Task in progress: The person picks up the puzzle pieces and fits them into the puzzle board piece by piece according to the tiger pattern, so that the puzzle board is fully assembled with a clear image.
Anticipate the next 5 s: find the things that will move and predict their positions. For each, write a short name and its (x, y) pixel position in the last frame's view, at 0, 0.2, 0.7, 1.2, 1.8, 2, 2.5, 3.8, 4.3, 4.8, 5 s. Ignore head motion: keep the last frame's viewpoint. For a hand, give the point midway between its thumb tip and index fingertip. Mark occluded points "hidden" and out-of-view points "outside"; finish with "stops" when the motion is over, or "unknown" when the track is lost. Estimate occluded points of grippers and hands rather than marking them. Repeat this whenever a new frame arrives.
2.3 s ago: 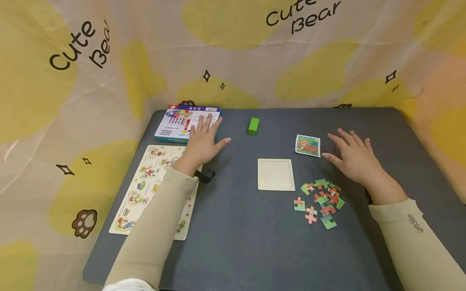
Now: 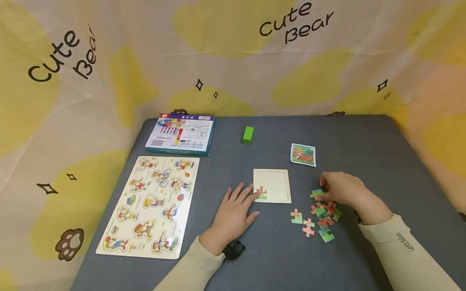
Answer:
mostly green edge puzzle piece: (317, 194) (317, 195) (291, 176) (270, 178) stops
tiger face edge puzzle piece: (330, 202) (330, 202) (330, 202) (329, 201) (329, 201) (328, 201) (325, 190) (261, 182) stops
right hand: (317, 195) (317, 197) (294, 178) (272, 182) (294, 185) (320, 198) (318, 193) (257, 182) (256, 185) (292, 217) (292, 217)

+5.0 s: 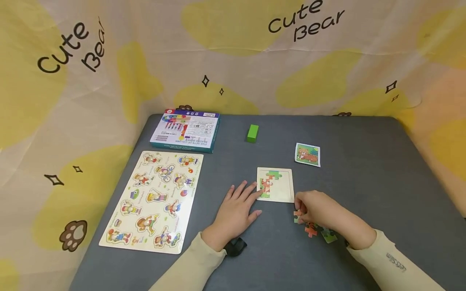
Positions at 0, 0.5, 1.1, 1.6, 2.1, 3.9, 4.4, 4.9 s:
green corner puzzle piece with tiger ear: (299, 217) (285, 183) (279, 176) (264, 171) stops
orange center puzzle piece: (311, 230) (311, 230) (311, 230) (311, 230) (311, 230) hidden (302, 211) (278, 179)
right hand: (295, 217) (283, 184) (274, 174) (261, 172) (260, 174) unknown

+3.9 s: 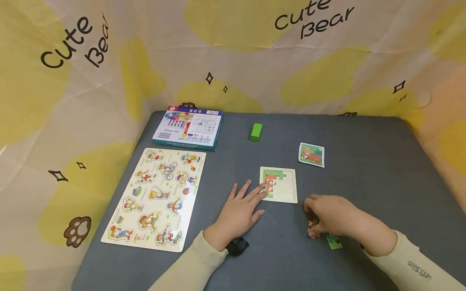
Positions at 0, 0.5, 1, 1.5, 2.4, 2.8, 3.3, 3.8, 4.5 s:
orange center puzzle piece: hidden (306, 212) (282, 179) (277, 185) stops
green edge puzzle piece with tiger paws: (327, 214) (327, 214) (327, 214) (327, 214) (327, 214) (333, 217) (296, 178) (285, 184) (279, 193)

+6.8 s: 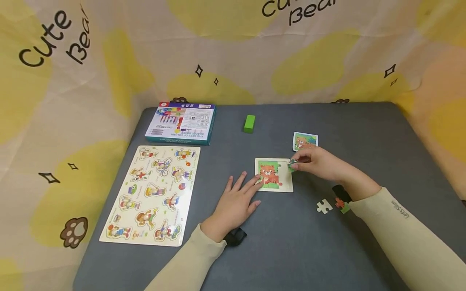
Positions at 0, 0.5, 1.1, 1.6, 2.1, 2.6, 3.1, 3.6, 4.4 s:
green and teal corner puzzle piece: (292, 164) (285, 164) (282, 165) stops
orange and teal edge puzzle piece: (324, 207) (324, 207) (324, 207) (324, 207) (312, 194) (303, 184) (284, 172) (279, 173) (281, 174)
right hand: (290, 168) (283, 166) stops

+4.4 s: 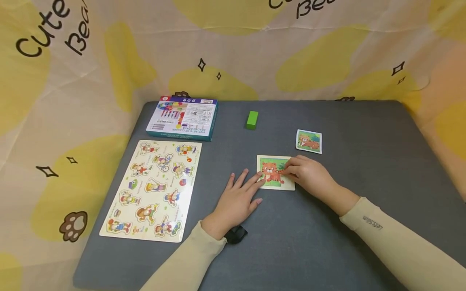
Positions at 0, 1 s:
right hand: (283, 176) (337, 204)

